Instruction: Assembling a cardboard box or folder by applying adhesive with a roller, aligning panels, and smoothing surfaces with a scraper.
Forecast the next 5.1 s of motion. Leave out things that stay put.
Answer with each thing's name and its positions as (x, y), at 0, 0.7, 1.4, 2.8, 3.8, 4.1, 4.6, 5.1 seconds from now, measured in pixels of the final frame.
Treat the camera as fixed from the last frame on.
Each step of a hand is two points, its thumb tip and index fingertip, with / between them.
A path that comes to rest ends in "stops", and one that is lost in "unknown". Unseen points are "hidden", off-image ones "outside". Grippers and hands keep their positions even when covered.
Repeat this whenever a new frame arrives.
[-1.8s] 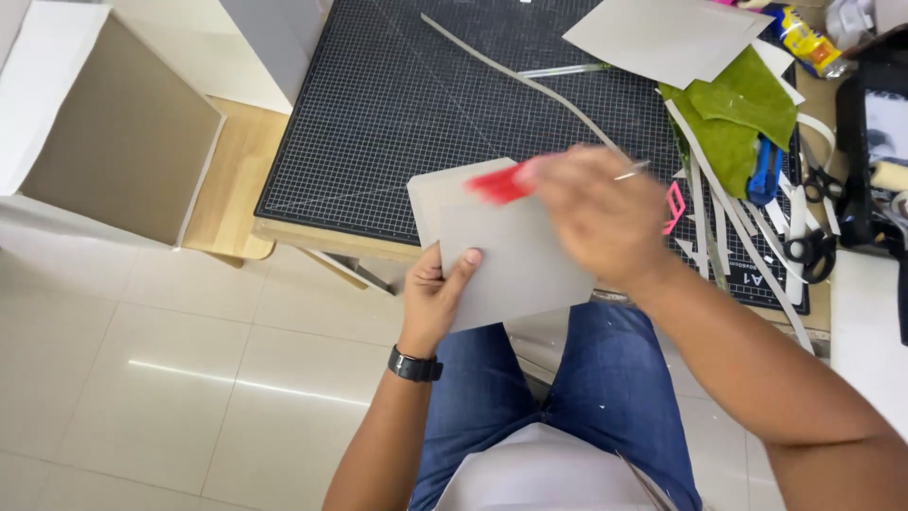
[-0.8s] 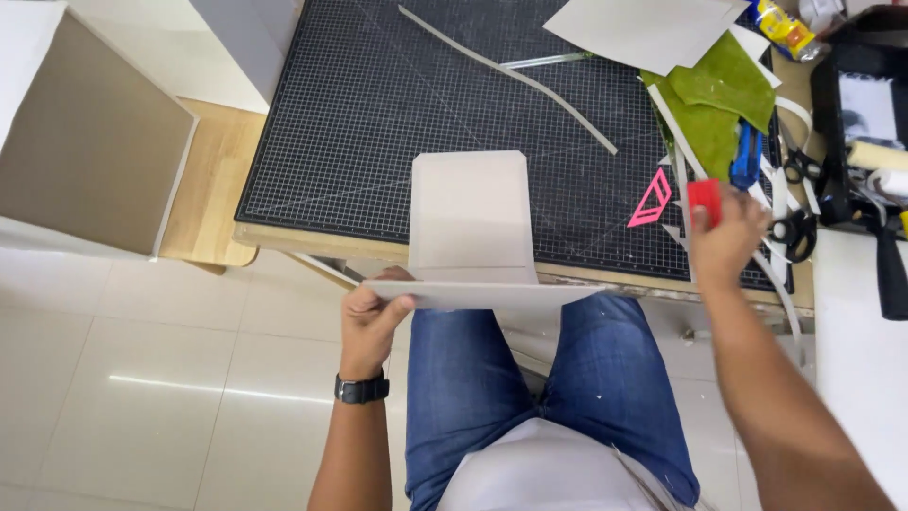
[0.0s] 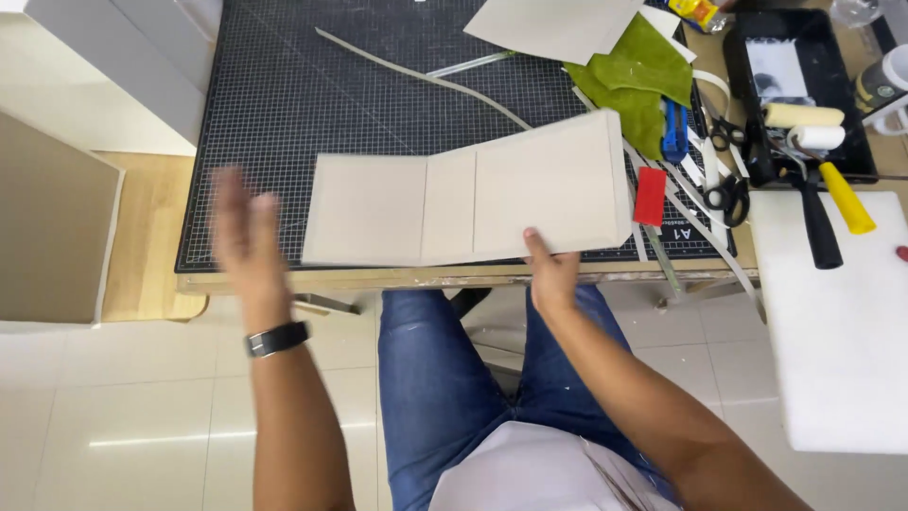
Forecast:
grey folding cardboard cover: (461, 203) (419, 201) (392, 203) (393, 200) (387, 205) (399, 209) (434, 212) (453, 216)
red plastic scraper: (650, 196) (653, 188) (465, 171) (351, 203) (412, 146) (442, 145) (543, 150) (563, 131)
left hand: (265, 199)/(226, 172) (461, 180)/(469, 145) (415, 252)/(424, 233) (401, 278)/(386, 251) (378, 253)/(321, 240) (328, 222)/(359, 208) (499, 172)/(489, 168) (549, 188)/(539, 183)
right hand: (526, 232)/(546, 226) (617, 195)/(655, 178) (474, 184)/(477, 156) (373, 216)/(370, 215) (406, 130)/(417, 139) (432, 123)/(436, 134) (547, 127)/(541, 113) (567, 148)/(560, 111)

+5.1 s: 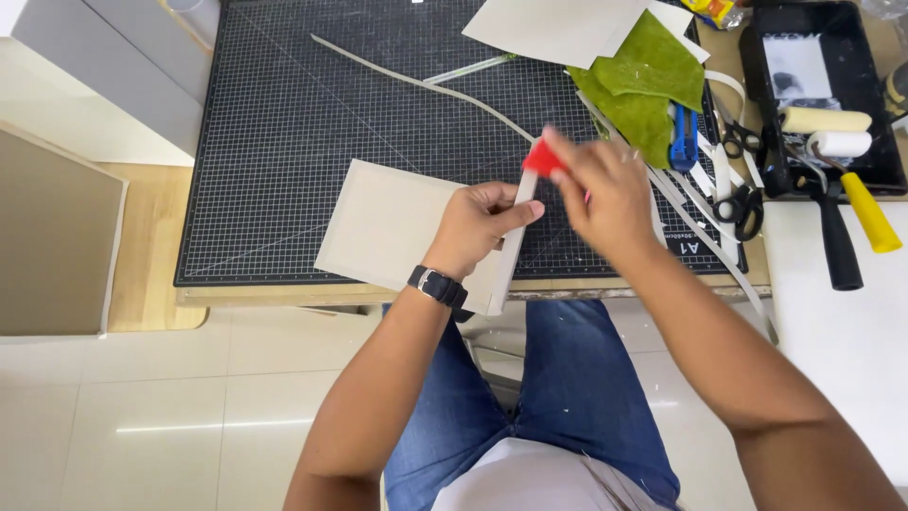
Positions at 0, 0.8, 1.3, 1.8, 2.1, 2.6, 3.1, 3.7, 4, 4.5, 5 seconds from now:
grey folding cardboard cover: (440, 238) (436, 245) (432, 236) (435, 254) (442, 241) (438, 240) (426, 258) (496, 267) (493, 289) stops
red plastic scraper: (546, 159) (567, 100) (514, 190) (519, 193) (497, 236) (493, 249) (639, 184) (654, 190) stops
left hand: (537, 212)/(528, 205) (529, 206)/(517, 217) (495, 262)/(491, 246) (526, 361)/(490, 260) (504, 283)/(503, 257) (497, 281)/(497, 269) (489, 287)/(482, 251) (551, 186)/(571, 138) (553, 171)/(548, 168) (558, 179)/(558, 181) (556, 184)/(560, 188)
right hand: (555, 171)/(545, 134) (575, 110)/(567, 72) (522, 208)/(509, 172) (524, 210)/(510, 170) (507, 262)/(488, 222) (509, 273)/(497, 258) (641, 201)/(636, 158) (570, 199)/(566, 181) (559, 196)/(562, 181) (578, 192)/(589, 190) (575, 198)/(584, 197)

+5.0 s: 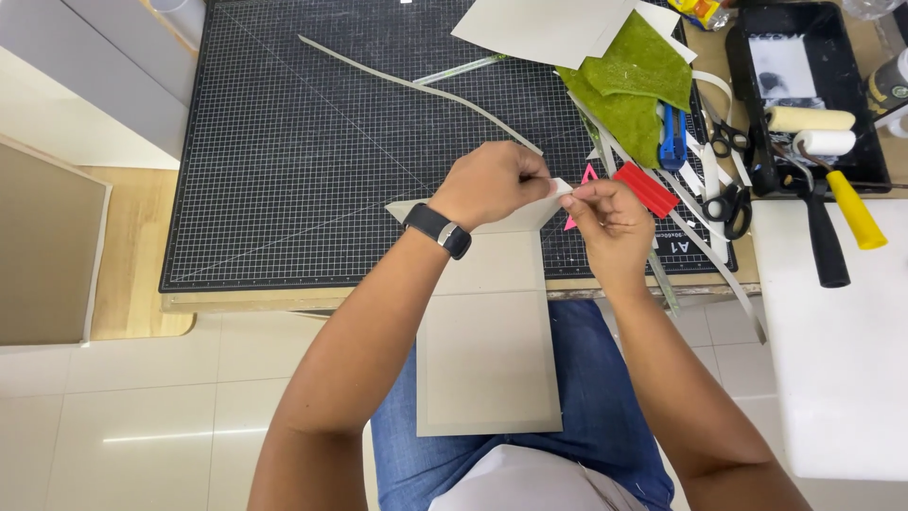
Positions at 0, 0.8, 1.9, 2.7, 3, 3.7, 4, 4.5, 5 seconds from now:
grey folding cardboard cover: (485, 291) (486, 297) (482, 296) (453, 287) stops
left hand: (547, 183)/(551, 187) (560, 194)/(556, 198) (507, 160)/(548, 115) (398, 188)/(383, 176) (388, 196)/(381, 180) (383, 187)/(380, 178) (386, 190)/(386, 180) (386, 189)/(387, 186) (426, 184)/(416, 178)
right hand: (567, 197)/(575, 196) (552, 203)/(548, 200) (559, 203)/(558, 199) (435, 180)/(440, 181) (438, 176)/(441, 180) (437, 174)/(438, 178) (438, 176)/(440, 179) (434, 182)/(439, 185) (426, 192)/(411, 147)

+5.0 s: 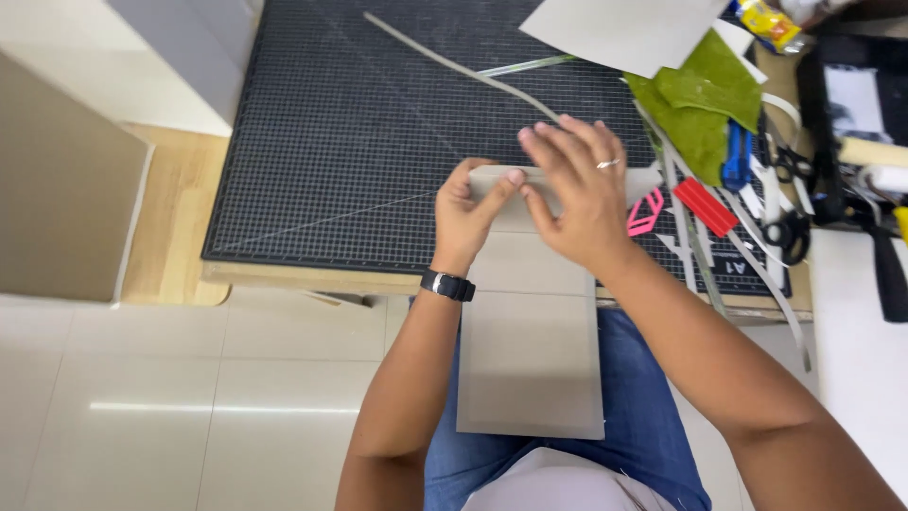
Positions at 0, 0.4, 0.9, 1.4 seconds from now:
grey folding cardboard cover: (532, 284) (545, 281) (574, 268) (580, 252)
white roller with yellow handle: (894, 202) (894, 202) outside outside
left hand: (516, 176)/(503, 169) (513, 163)/(490, 175) (550, 144)/(483, 128) (535, 171)/(494, 140)
right hand: (520, 184)/(521, 135) (546, 192)/(556, 138) outside outside

